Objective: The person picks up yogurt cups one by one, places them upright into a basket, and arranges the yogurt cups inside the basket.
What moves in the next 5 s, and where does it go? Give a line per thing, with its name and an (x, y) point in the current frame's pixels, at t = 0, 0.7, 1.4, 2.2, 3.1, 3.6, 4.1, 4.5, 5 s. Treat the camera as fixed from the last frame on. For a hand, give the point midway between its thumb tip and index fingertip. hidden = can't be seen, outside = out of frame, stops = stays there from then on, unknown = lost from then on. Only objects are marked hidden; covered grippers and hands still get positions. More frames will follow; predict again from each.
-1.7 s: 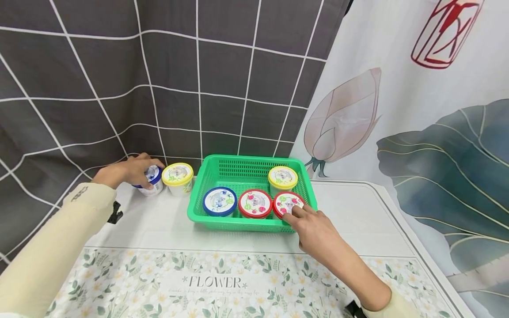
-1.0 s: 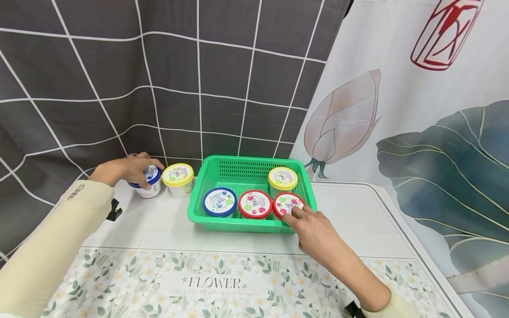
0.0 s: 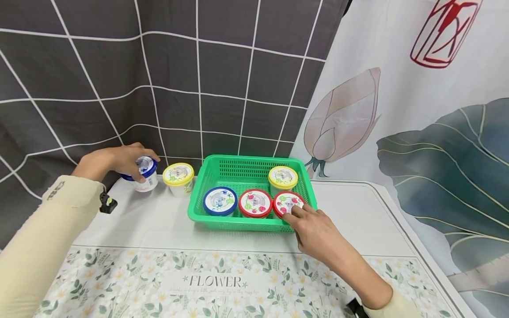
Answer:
yogurt cup with blue lid: (142, 173) (145, 167) (150, 159) (170, 159) (185, 157) (194, 156) (203, 155) (209, 158) (213, 160)
left hand: (151, 172) (152, 164) (157, 157) (176, 156) (193, 155) (203, 153) (213, 153) (218, 155) (222, 157)

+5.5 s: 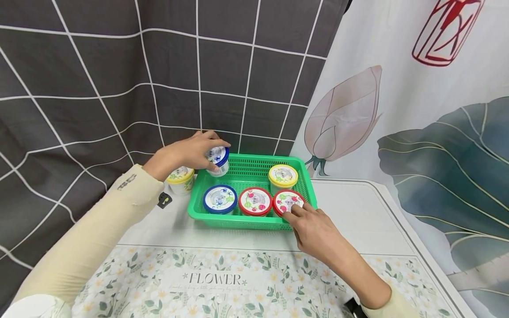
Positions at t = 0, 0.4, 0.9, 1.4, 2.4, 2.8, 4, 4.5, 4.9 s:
yogurt cup with blue lid: (216, 161) (219, 164) (223, 168) (227, 169) (237, 171) (244, 171) (251, 176) stops
left hand: (225, 159) (228, 163) (234, 167) (238, 170) (249, 172) (256, 172) (265, 174) stops

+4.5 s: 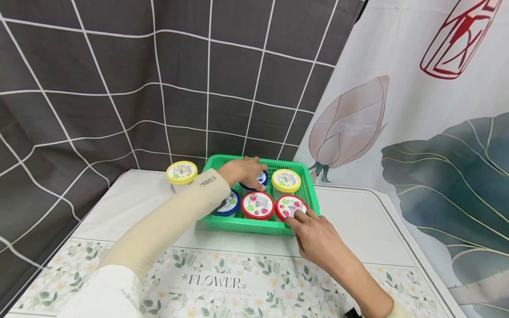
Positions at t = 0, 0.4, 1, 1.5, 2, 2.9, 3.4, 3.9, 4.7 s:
left hand: (269, 179) (271, 179) (272, 180) (272, 180) (268, 177) (248, 170) (239, 163) (227, 157) (214, 156)

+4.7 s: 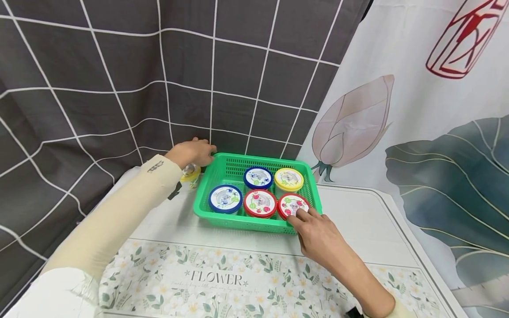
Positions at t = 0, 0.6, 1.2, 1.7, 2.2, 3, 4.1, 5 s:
left hand: (217, 154) (206, 162) (201, 167) (199, 169) (199, 170) (200, 170) (201, 171) (198, 168)

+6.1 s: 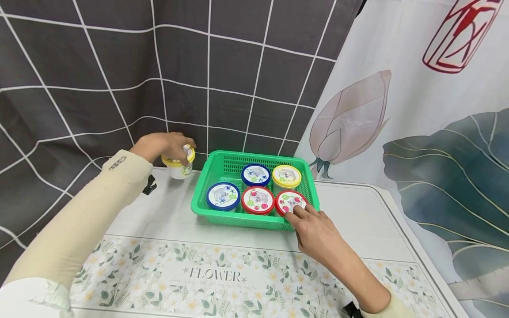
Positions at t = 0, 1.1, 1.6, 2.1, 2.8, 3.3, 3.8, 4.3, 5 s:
yogurt cup with yellow lid: (179, 162) (187, 153) (192, 151) (197, 150) (206, 151) (217, 154) (225, 158) (230, 165) (232, 169)
left hand: (193, 156) (202, 149) (207, 148) (212, 147) (222, 148) (231, 152) (239, 155) (243, 163) (246, 167)

